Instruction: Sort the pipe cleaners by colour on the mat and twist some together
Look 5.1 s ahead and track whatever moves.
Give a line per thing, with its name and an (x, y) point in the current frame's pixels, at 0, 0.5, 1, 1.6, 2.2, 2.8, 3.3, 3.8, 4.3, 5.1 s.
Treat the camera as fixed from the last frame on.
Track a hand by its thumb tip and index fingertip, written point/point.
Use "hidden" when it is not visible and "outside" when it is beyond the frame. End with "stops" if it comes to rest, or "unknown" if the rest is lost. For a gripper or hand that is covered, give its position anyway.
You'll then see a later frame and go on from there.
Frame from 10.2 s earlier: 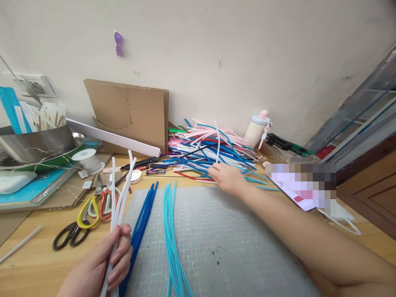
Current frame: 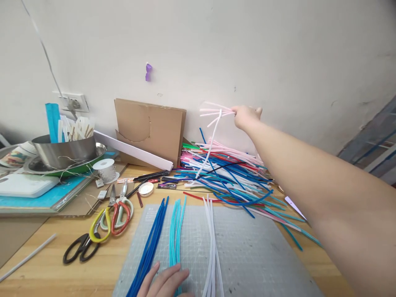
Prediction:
dark blue pipe cleaner bundle: (149, 247) (149, 247) (149, 247) (149, 247) (149, 247) (149, 247) (149, 247) (149, 247) (149, 247) outside
white pipe cleaner bundle: (213, 247) (213, 247) (213, 247) (213, 247) (217, 286) (228, 248) (228, 248) (228, 248) (218, 290) outside
single white pipe cleaner: (211, 143) (210, 161) (203, 166) (216, 252) hidden hidden hidden hidden hidden hidden
pale pink pipe cleaner bundle: (235, 111) (229, 134) (215, 147) (289, 137) (252, 245) (238, 284) (240, 267) (246, 268) (242, 266) (211, 280)
right hand: (237, 117)/(229, 114) (232, 136)/(224, 137) (221, 148)/(204, 141) (290, 139)/(279, 128) (265, 239)/(259, 227) (245, 266)/(245, 262) (255, 260)/(240, 245) (252, 255)/(247, 248) (245, 258)/(241, 217) (209, 266)/(203, 254)

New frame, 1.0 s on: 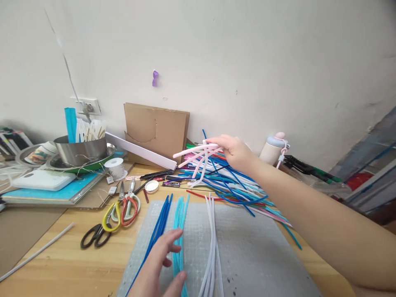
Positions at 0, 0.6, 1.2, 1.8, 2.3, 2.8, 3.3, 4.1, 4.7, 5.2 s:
dark blue pipe cleaner bundle: (155, 235) (155, 235) (155, 235) (155, 235) (155, 235) (155, 235) (155, 235) (147, 283) (136, 287) (136, 283)
turquoise pipe cleaner bundle: (178, 243) (178, 243) (178, 243) (178, 243) (178, 243) (178, 243) (178, 243) (178, 243) (155, 277) (149, 282)
white pipe cleaner bundle: (213, 246) (213, 246) (217, 275) (227, 240) (227, 240) (227, 240) (217, 277) (201, 296) (166, 295) outside
single white pipe cleaner: (205, 165) (214, 240) hidden hidden hidden hidden hidden hidden hidden hidden
pale pink pipe cleaner bundle: (217, 148) (288, 138) (251, 240) (236, 276) (239, 261) (244, 262) (242, 262) (212, 272) (188, 275) (188, 275)
left hand: (177, 268)/(182, 234) (225, 214)/(227, 228) (242, 248)/(241, 266) outside (254, 287)/outside (258, 291)/outside (237, 284)/(226, 257) (160, 253)/(166, 237) (141, 253)/(153, 235) outside/(184, 291)
right hand: (222, 148)/(206, 142) (286, 141)/(277, 130) (260, 232)/(255, 221) (242, 256)/(242, 252) (251, 251)/(238, 237) (248, 247)/(244, 240) (243, 251)/(241, 214) (209, 257)/(204, 247) (172, 261)/(176, 237) (186, 269)/(180, 244)

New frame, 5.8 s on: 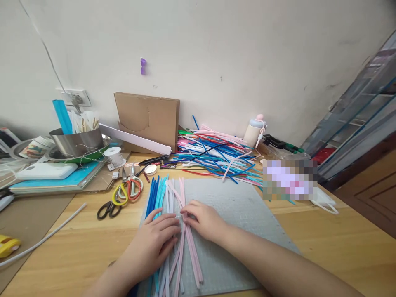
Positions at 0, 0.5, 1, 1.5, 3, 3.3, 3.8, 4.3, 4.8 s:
pale pink pipe cleaner bundle: (186, 229) (186, 218) stops
pile of mixed-colour pipe cleaners: (213, 155) (213, 155) (213, 153) (215, 156) (218, 149) (219, 150) (215, 151) (218, 149) (216, 142)
left hand: (174, 237)/(184, 235) (172, 233)/(182, 229) (171, 231)/(181, 228) (173, 229)/(180, 226) (175, 228)/(183, 225) (174, 231)/(182, 227) (174, 232)/(180, 230) stops
right hand: (186, 219)/(180, 214) (241, 171)/(231, 164) (218, 154)/(215, 151) (213, 132)/(216, 129) (212, 158)/(206, 148) (224, 149)/(216, 144) (206, 147)/(206, 138) (207, 145)/(208, 142) (209, 135)/(213, 132)

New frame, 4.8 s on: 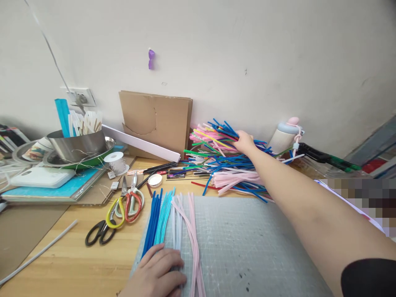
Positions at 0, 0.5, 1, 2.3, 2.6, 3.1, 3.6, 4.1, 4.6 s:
pile of mixed-colour pipe cleaners: (234, 148) (242, 135) (243, 140) (239, 160) (236, 164) (239, 173) (238, 167) (239, 169) (239, 171)
left hand: (177, 286)/(187, 282) (176, 287)/(188, 283) (173, 289)/(187, 285) (177, 290)/(189, 284) (175, 289)/(188, 283) (174, 294)/(188, 286) stops
right hand: (226, 141)/(231, 137) (236, 134)/(231, 126) (239, 142)/(232, 133) (229, 143)/(227, 134) (221, 151)/(222, 150) (238, 191)/(220, 181) (219, 184)/(211, 168) (228, 188)/(221, 173) (228, 196)/(220, 183)

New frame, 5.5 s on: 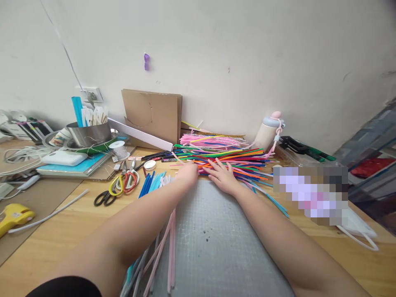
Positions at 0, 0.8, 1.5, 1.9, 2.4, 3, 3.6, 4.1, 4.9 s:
bright pink pipe cleaner bunch: (189, 167) (143, 129) (182, 166) (182, 167) (193, 167) (166, 135) (209, 165) (170, 151) (214, 154)
left hand: (201, 172)/(199, 168) (164, 151)/(165, 155) (188, 168)/(186, 167) (191, 165)/(190, 167) (195, 171)/(195, 175) (177, 147)/(175, 147) (211, 169)/(210, 166) (170, 154)/(171, 154) (217, 160)/(215, 158)
right hand: (210, 175)/(203, 168) (213, 170)/(212, 172) (212, 174)/(211, 175) (212, 174)/(210, 175) (212, 175)/(210, 175) (214, 169)/(210, 170) (219, 171)/(214, 173) (219, 170)/(214, 172) (225, 167)/(219, 170)

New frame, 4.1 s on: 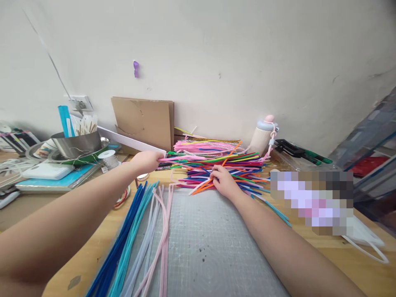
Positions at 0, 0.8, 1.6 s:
bright pink pipe cleaner bunch: (162, 160) (209, 161) (169, 128)
left hand: (162, 164)/(163, 164) (212, 167)/(211, 165) (172, 136)/(173, 136)
right hand: (215, 178)/(210, 180) (221, 174)/(215, 178) (222, 173)/(216, 176)

